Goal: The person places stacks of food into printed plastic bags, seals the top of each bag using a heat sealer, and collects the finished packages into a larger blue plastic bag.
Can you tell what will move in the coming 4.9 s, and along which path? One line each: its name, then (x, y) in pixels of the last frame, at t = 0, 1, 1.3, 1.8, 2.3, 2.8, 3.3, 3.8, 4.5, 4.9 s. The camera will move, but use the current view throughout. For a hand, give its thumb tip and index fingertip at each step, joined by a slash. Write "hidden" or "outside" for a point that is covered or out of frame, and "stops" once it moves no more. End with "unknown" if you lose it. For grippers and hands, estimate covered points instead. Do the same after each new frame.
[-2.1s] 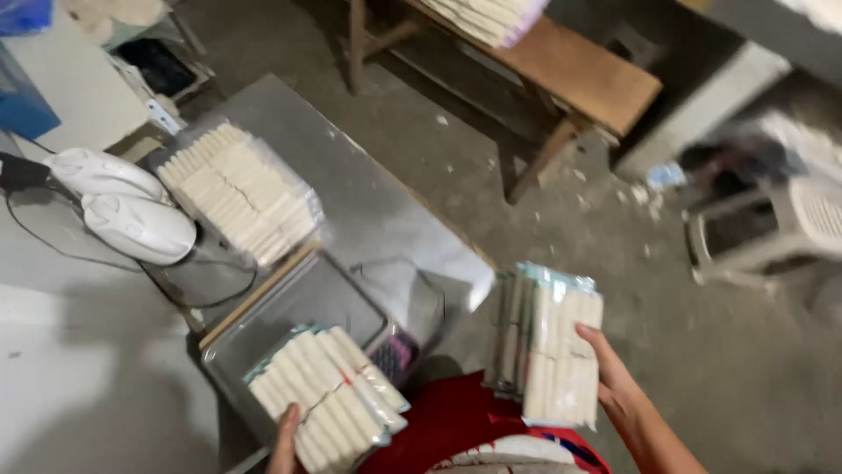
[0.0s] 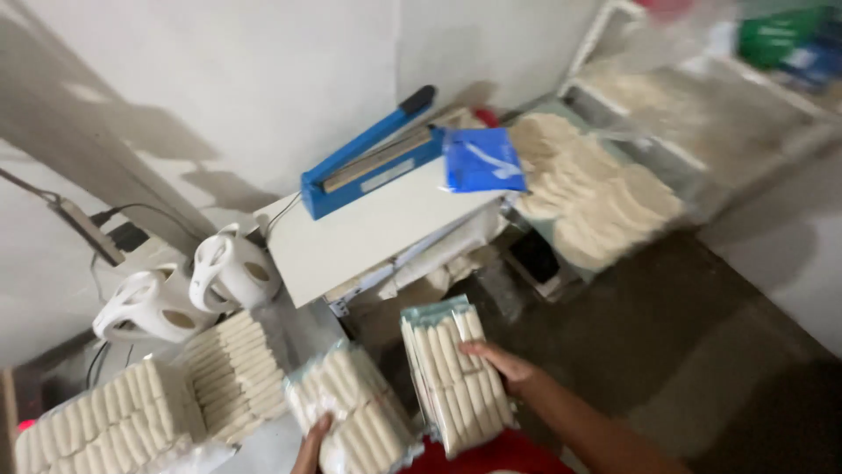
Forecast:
stack of bagged spring rolls: (350, 411) (323, 427) (310, 426) (310, 426) (310, 426) (310, 426) (310, 426) (310, 426) hidden hidden
stack of bagged spring rolls: (455, 374) (343, 362) (345, 362) (324, 352) stops
green printed lumpia packet: hidden hidden hidden (318, 333) (339, 197) (389, 157) (398, 158) (396, 151) (400, 154) (401, 143)
left hand: (328, 435)/(328, 414) (303, 423)/(302, 436) (319, 370)/(284, 381) (312, 346)/(301, 352) (347, 223)/(312, 213) (388, 171)/(366, 159) (389, 166)/(389, 170) (383, 165)/(384, 167) (387, 166)/(388, 166) (402, 162)/(394, 147)
right hand: (460, 346)/(448, 355) (325, 345)/(336, 348) (323, 345)/(338, 323) (354, 347)/(328, 324) (349, 208)/(332, 196) (404, 154)/(383, 151) (410, 153)/(406, 156) (414, 136)/(397, 147) (417, 145)/(399, 151) (427, 136)/(397, 122)

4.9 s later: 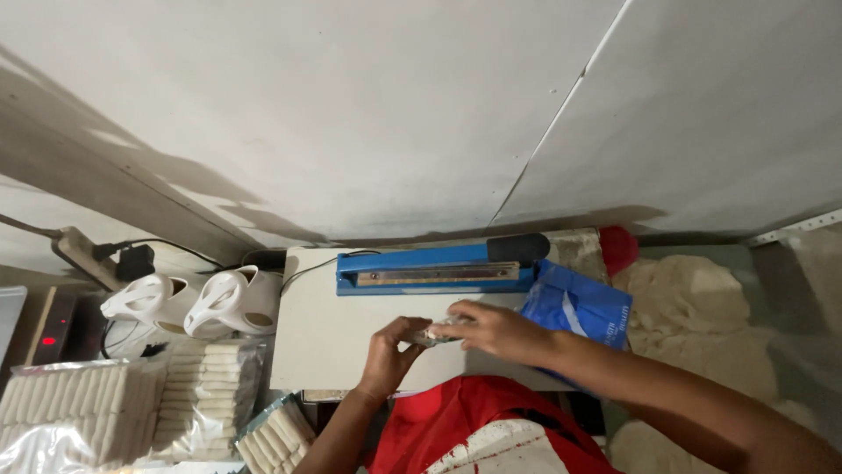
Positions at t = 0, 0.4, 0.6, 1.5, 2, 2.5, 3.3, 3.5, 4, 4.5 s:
green printed lumpia packet: (437, 333) (450, 327) (451, 328) (475, 328) (457, 309) stops
left hand: (430, 345)/(430, 323) (414, 344)/(464, 323) (420, 341)/(464, 324) (468, 306)/(471, 310) (445, 274)/(443, 290) (440, 274)/(444, 285) (437, 272)/(440, 285) (437, 269)/(440, 285) (436, 275)/(443, 286) (440, 281)/(445, 289)
right hand: (472, 345)/(433, 329) (479, 326)/(470, 328) (477, 327)/(468, 329) (494, 288)/(496, 282) (524, 233)/(523, 237) (420, 244)/(442, 245) (432, 238)/(448, 248) (436, 238)/(450, 247) (440, 243)/(452, 249) (432, 235)/(444, 244)

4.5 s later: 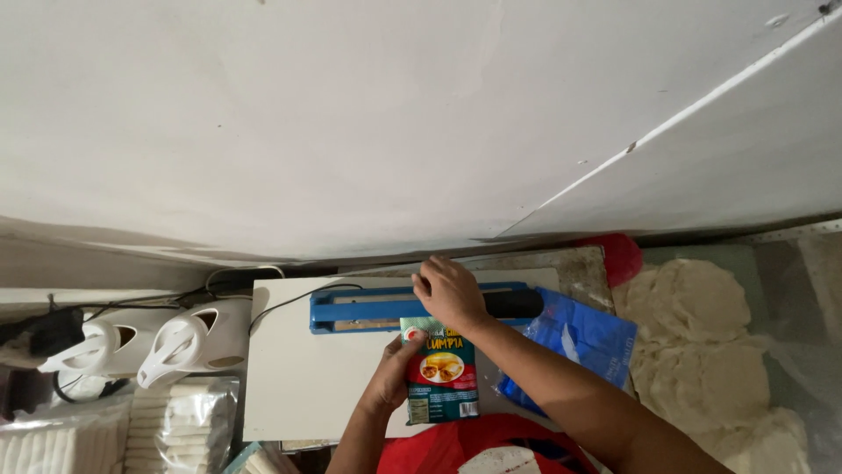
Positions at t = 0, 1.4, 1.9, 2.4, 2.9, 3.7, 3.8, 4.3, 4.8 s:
green printed lumpia packet: (441, 370) (435, 367) (434, 364) (416, 395) (298, 394) stops
green printed lumpia packet: hidden hidden hidden hidden hidden outside outside (411, 408) (397, 410)
left hand: (425, 333)/(431, 334) (429, 335)/(426, 334) (424, 336)/(422, 337) (409, 381)/(408, 371) (245, 423)/(208, 408) outside outside (395, 421)/(385, 401) (352, 423)/(388, 407)
right hand: (415, 276)/(429, 287) (463, 340)/(457, 297) (475, 313)/(465, 292) (469, 324)/(450, 287) (466, 396)/(456, 376) outside outside (421, 424)/(404, 382) (436, 409)/(395, 411)

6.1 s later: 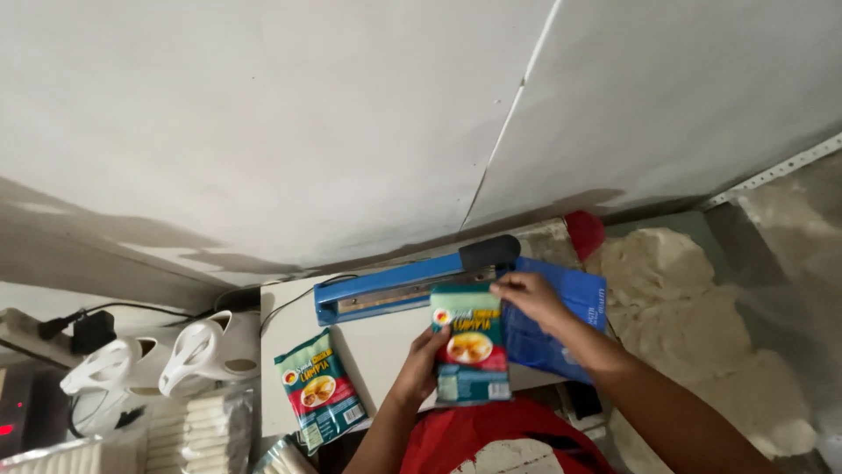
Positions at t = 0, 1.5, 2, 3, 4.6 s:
green printed lumpia packet: (470, 344) (440, 331) (438, 331) (437, 328) (389, 382)
left hand: (449, 330)/(459, 329) (419, 303)/(420, 304) (416, 300)/(415, 300) (427, 306)/(427, 302) (274, 470)/outside
right hand: (493, 289)/(493, 292) (405, 252)/(425, 265) (415, 252)/(427, 261) (403, 240)/(413, 240) (434, 355)/(425, 349)

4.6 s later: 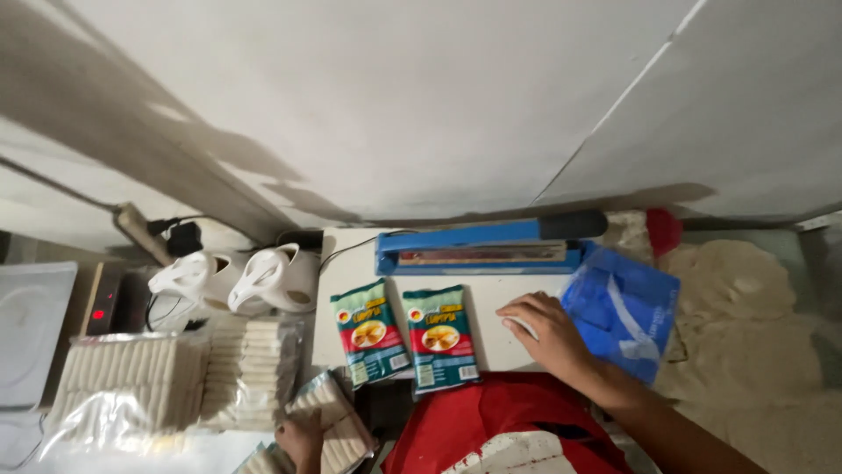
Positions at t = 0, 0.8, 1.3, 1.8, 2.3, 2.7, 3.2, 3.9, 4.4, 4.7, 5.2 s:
green printed lumpia packet: hidden (303, 407) (481, 327) (465, 337) (458, 351) (489, 348) (475, 341) (550, 319) (517, 287) (523, 284) (509, 289)
left hand: (320, 403)/(305, 421) (333, 419)/(302, 407) (452, 349)/(427, 310) (425, 351)/(438, 335) (443, 359)/(445, 323) (432, 357)/(481, 336) (445, 342)/(453, 307) (521, 304)/(526, 309) (490, 271)/(477, 279) (487, 271)/(489, 279) (481, 269)/(459, 280)
right hand: (507, 322)/(499, 314) (402, 436)/(383, 397) (472, 341)/(457, 315) (473, 338)/(441, 333) (466, 348)/(446, 345) (491, 342)/(487, 339) (470, 342)/(473, 325) (551, 277)/(554, 271) (599, 205)/(601, 194) (489, 220)/(504, 217) (480, 219)/(498, 233)

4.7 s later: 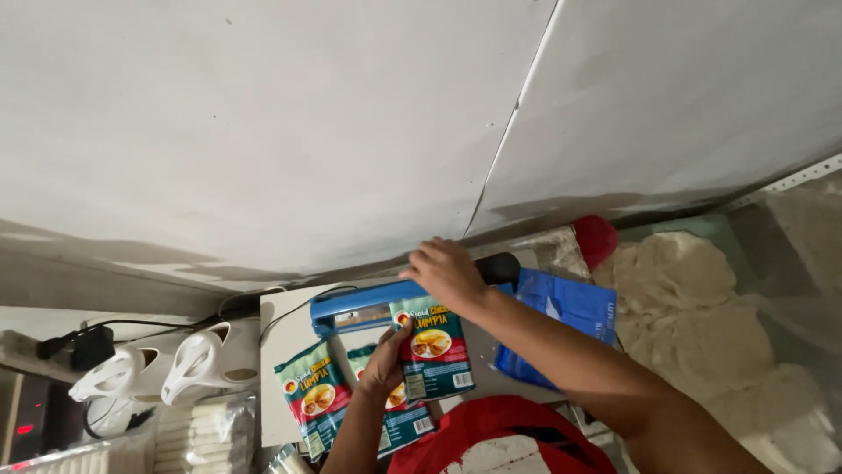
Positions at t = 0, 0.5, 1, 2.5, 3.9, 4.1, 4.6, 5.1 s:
green printed lumpia packet: (433, 346) (431, 348) (429, 346) (427, 347) (441, 371) stops
green printed lumpia packet: hidden hidden hidden hidden hidden hidden (264, 472) (419, 386)
left hand: (414, 323)/(420, 328) (409, 321)/(397, 328) (410, 317)/(408, 322) (402, 313)/(417, 319) outside outside outside (405, 411)/(397, 387)
right hand: (402, 275)/(418, 269) (403, 267)/(423, 278) (415, 268)/(427, 279) (414, 266)/(425, 274) outside outside outside/(319, 471) (425, 404)/(403, 369)

